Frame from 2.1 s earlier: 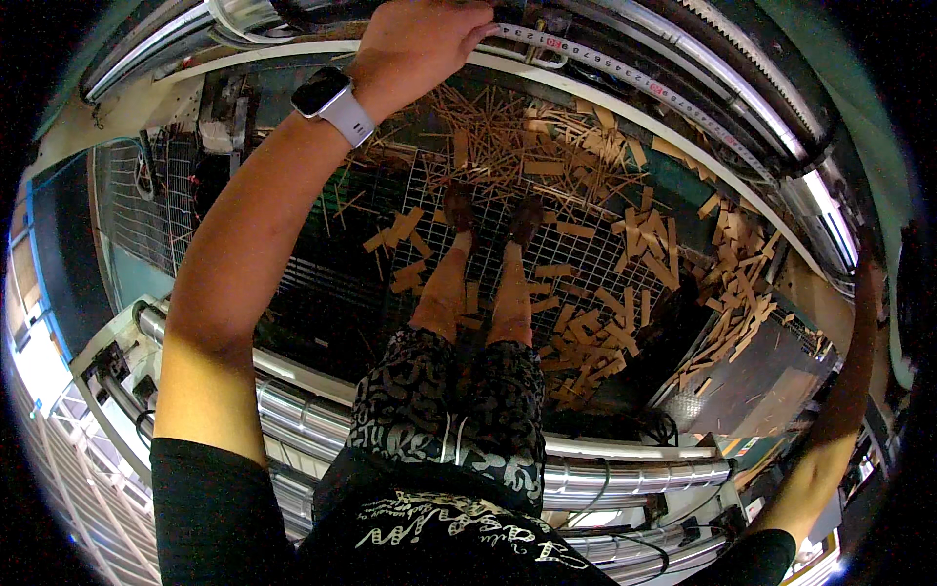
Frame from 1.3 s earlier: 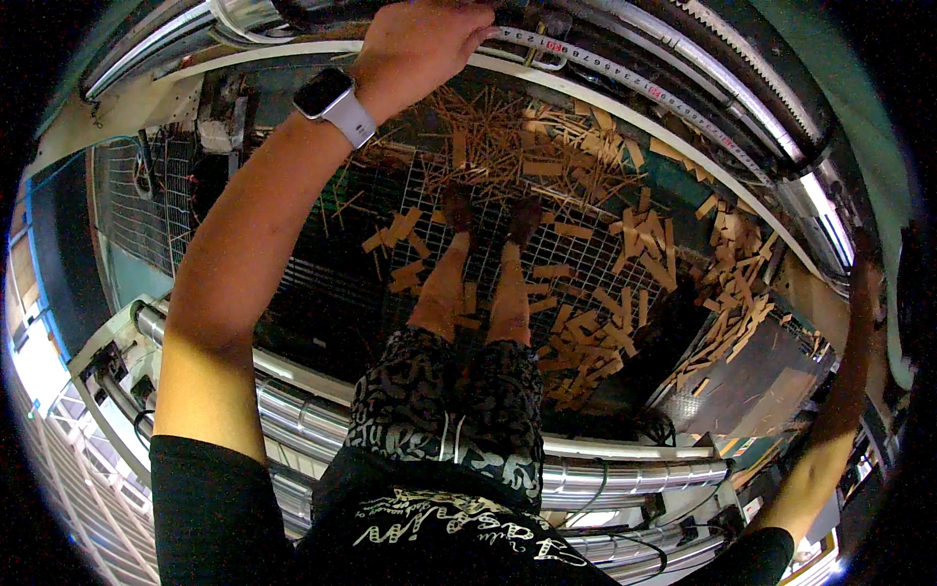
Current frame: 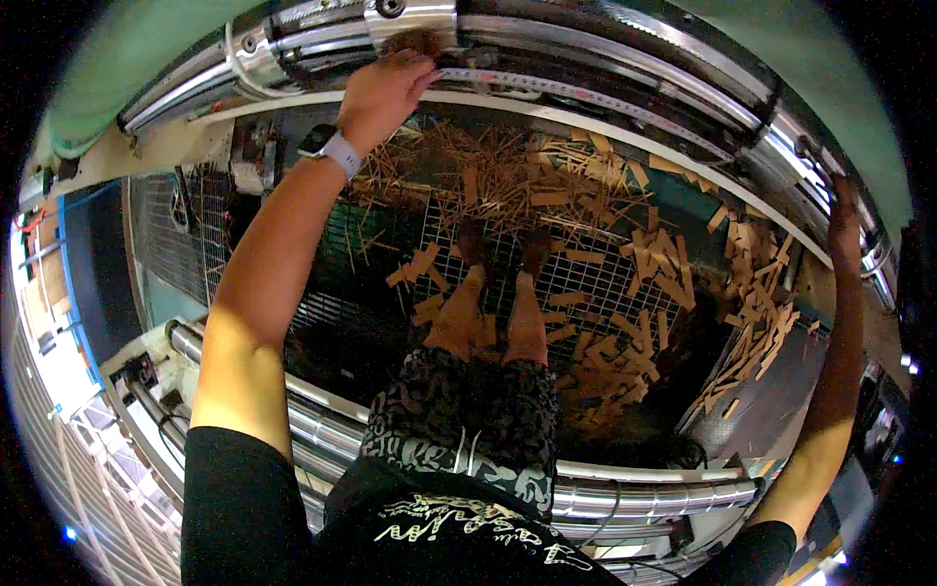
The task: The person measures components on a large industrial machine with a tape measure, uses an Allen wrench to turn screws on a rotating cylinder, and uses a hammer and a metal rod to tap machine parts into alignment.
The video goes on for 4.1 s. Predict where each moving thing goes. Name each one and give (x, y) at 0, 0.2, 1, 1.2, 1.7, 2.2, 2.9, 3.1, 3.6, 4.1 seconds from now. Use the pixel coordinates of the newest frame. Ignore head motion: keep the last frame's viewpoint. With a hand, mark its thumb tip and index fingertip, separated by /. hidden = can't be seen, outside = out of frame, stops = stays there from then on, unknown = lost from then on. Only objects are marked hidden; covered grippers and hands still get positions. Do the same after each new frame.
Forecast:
metal Allen wrench: hidden hidden (680, 327) (693, 298) (672, 325) (762, 217) (765, 207) (758, 220) (759, 228) (763, 230)
left hand: (435, 75)/(430, 67) (444, 73)/(437, 68) (453, 73)/(447, 65) (455, 72)/(446, 66) (451, 77)/(448, 68) (447, 72)/(438, 62) (453, 72)/(451, 57) (449, 73)/(447, 60) (455, 74)/(445, 65) (461, 72)/(455, 57)
right hand: (841, 190)/(835, 174) (853, 217)/(859, 199) (681, 338)/(698, 319) (687, 319)/(691, 313) (682, 302)/(675, 301) (792, 188)/(771, 189) (791, 171)/(782, 178) (797, 171)/(785, 184) (794, 178)/(787, 190) (797, 182)/(791, 201)

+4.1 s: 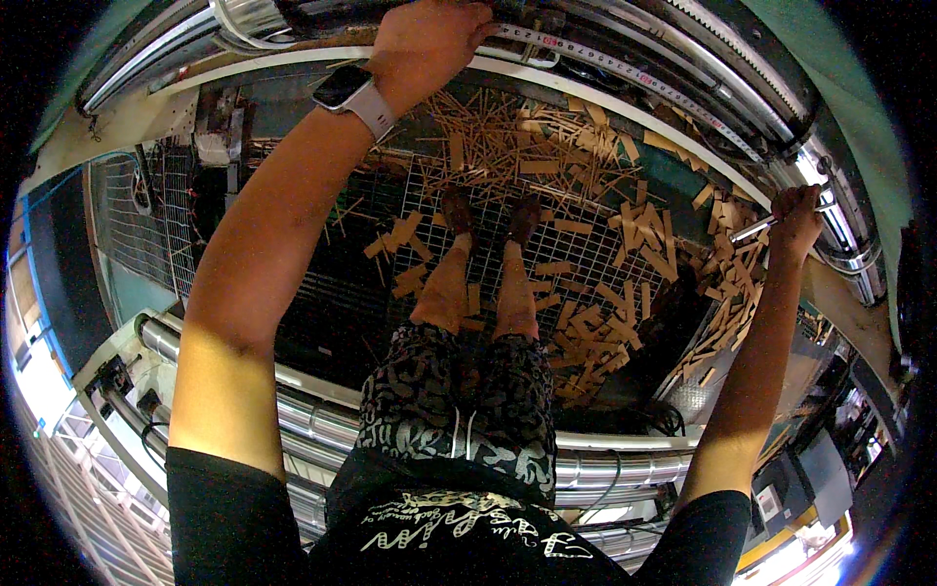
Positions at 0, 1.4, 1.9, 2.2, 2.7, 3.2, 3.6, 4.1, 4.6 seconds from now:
tape measure: (632, 75) (658, 222) (775, 260) (805, 254) (815, 236) (797, 225) (779, 196) (782, 197) (772, 190)
metal Allen wrench: (769, 220) (771, 294) (853, 250) (854, 252) (855, 255) (849, 263) (827, 248) (853, 265) (861, 252)
left hand: (497, 30)/(488, 13) (550, 172)/(550, 162) (743, 240)/(736, 235) (774, 233)/(772, 227) (785, 208)/(781, 199) (757, 209)/(751, 190) (729, 160)/(722, 147) (717, 147)/(708, 133) (699, 136)/(695, 123)
right hand: (804, 181)/(796, 198) (781, 284)/(770, 282) (852, 267)/(857, 254) (852, 266)/(854, 263) (853, 267)/(856, 256) (845, 256)/(839, 256) (858, 251)/(850, 246) (848, 279)/(850, 273) (866, 268)/(866, 250)

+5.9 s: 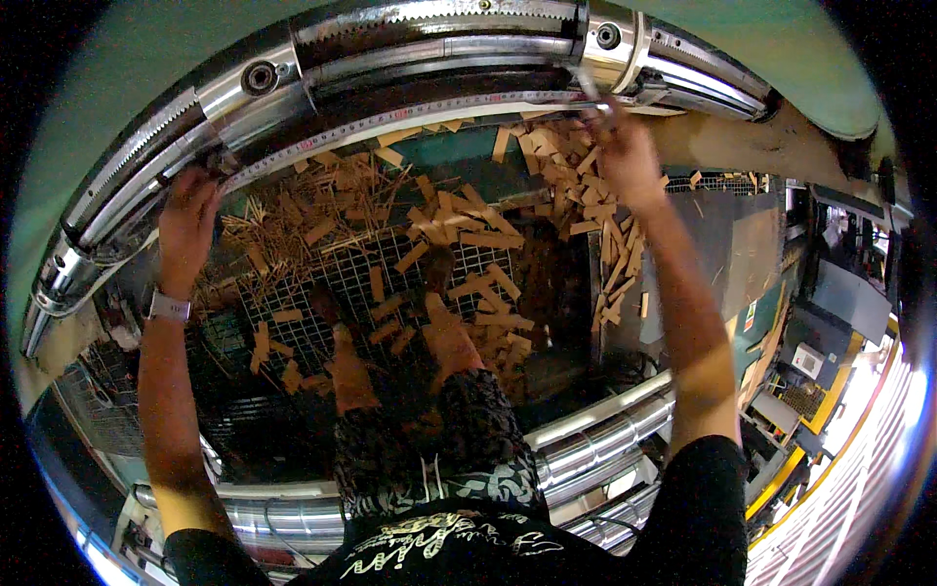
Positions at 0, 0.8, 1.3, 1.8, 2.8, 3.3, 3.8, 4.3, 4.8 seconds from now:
tape measure: (403, 113) (367, 127) (338, 130) (372, 121) (330, 134) (321, 139) (321, 140) (317, 141) (331, 134)
metal Allen wrench: (596, 97) (558, 83) (532, 75) (601, 132) (574, 109) (685, 92) (691, 92) (682, 91) (628, 155)
left hand: (214, 191)/(210, 184) (223, 190)/(218, 181) (214, 192)/(213, 182) (208, 193)/(207, 181) (217, 190)/(214, 171) (216, 179)/(210, 192) (216, 181)/(206, 197) (213, 181)/(201, 201) (229, 177)/(220, 190)
right hand: (590, 111)/(588, 97) (667, 61)/(660, 47) (592, 40)/(558, 44) (617, 74)/(598, 89) (592, 65)/(582, 67) (678, 95)/(681, 87) (686, 94)/(682, 76) (678, 96)/(669, 74) (688, 106)/(687, 90)

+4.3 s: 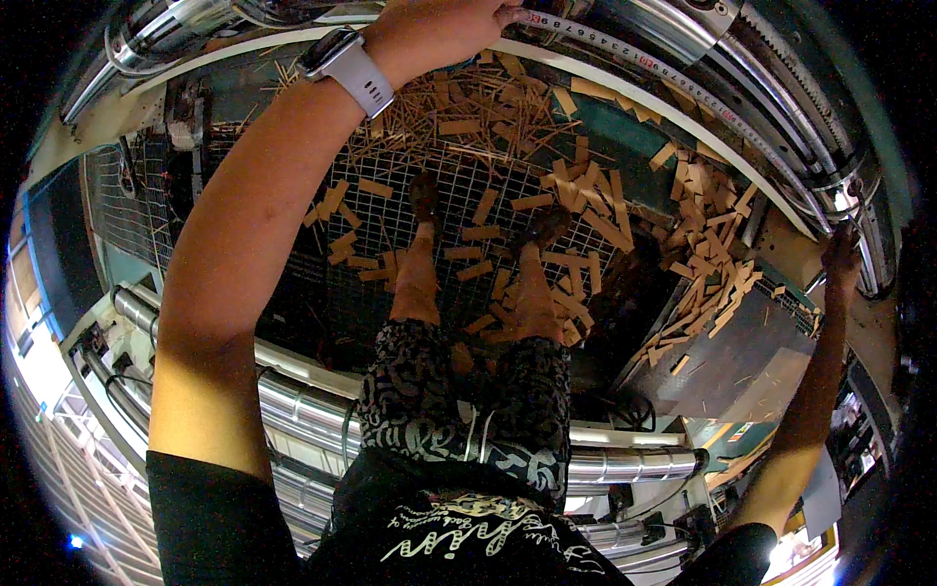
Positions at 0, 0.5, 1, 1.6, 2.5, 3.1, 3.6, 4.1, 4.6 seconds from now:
tape measure: (674, 76) (674, 77) (531, 208) hidden hidden hidden hidden hidden hidden
metal Allen wrench: (840, 237) (788, 257) (708, 282) (736, 256) (774, 216) (779, 198) (774, 188) (770, 199) (780, 203)
left hand: (501, 4)/(474, 12) (513, 16)/(492, 19) (505, 191)/(487, 147) (475, 102)/(475, 81) (501, 32)/(500, 5) (502, 30)/(482, 23) (502, 27)/(486, 15) (514, 34)/(493, 24) (514, 34)/(496, 23)
right hand: (835, 237)/(841, 218) (838, 251)/(844, 240) (714, 305)/(718, 284) (405, 29)/(393, 13) (770, 214)/(760, 201) (779, 206)/(773, 194) (775, 199)/(769, 191) (774, 216)/(783, 202) (783, 218)/(781, 205)

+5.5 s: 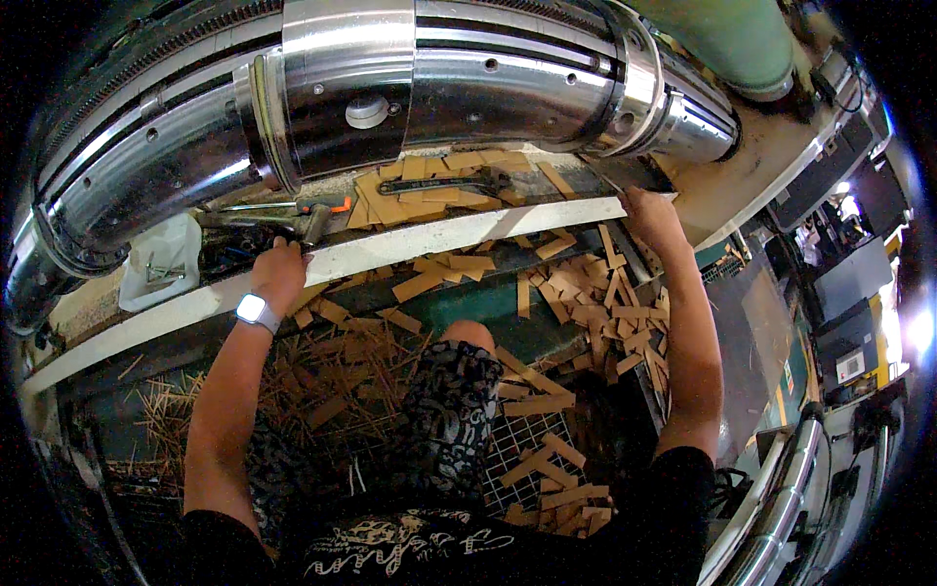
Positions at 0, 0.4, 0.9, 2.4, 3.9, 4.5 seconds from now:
metal Allen wrench: (606, 179) (589, 162) (603, 167) (596, 165) (582, 159) (596, 159)
left hand: (306, 257)/(290, 254) (298, 259)/(283, 255) (302, 259)/(283, 255) (296, 259)/(278, 252) (279, 271)/(267, 251) (289, 257)/(275, 250)
right hand: (625, 200)/(632, 202) (600, 172)/(594, 161) (607, 180)/(614, 167) (631, 163)/(613, 171) (586, 179)/(583, 154) (621, 163)/(603, 153)

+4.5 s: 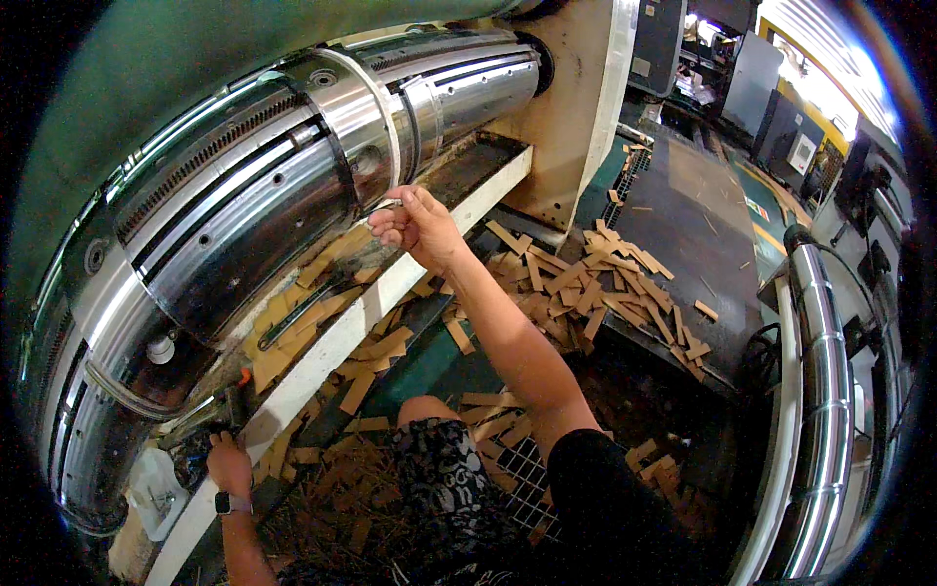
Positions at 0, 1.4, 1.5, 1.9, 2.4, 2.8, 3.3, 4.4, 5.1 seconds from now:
metal Allen wrench: (384, 207) (392, 205) (397, 195) (396, 234) (376, 217) (370, 218) (381, 220) (413, 212) (389, 241)
left hand: (237, 438)/(224, 439) (244, 442)/(230, 435) (239, 445)/(224, 436) (238, 447)/(228, 448) (235, 451)/(224, 450) (230, 454)/(220, 451) (233, 443)/(226, 444) (256, 427)/(255, 432) (237, 445)/(231, 446)
right hand: (407, 191)/(388, 195) (414, 179)/(397, 207) (402, 200)/(386, 207) (405, 233)/(397, 244) (387, 222)/(392, 230) (379, 218)/(403, 214) (393, 226)/(407, 230) (410, 224)/(410, 240) (403, 253)/(406, 269)

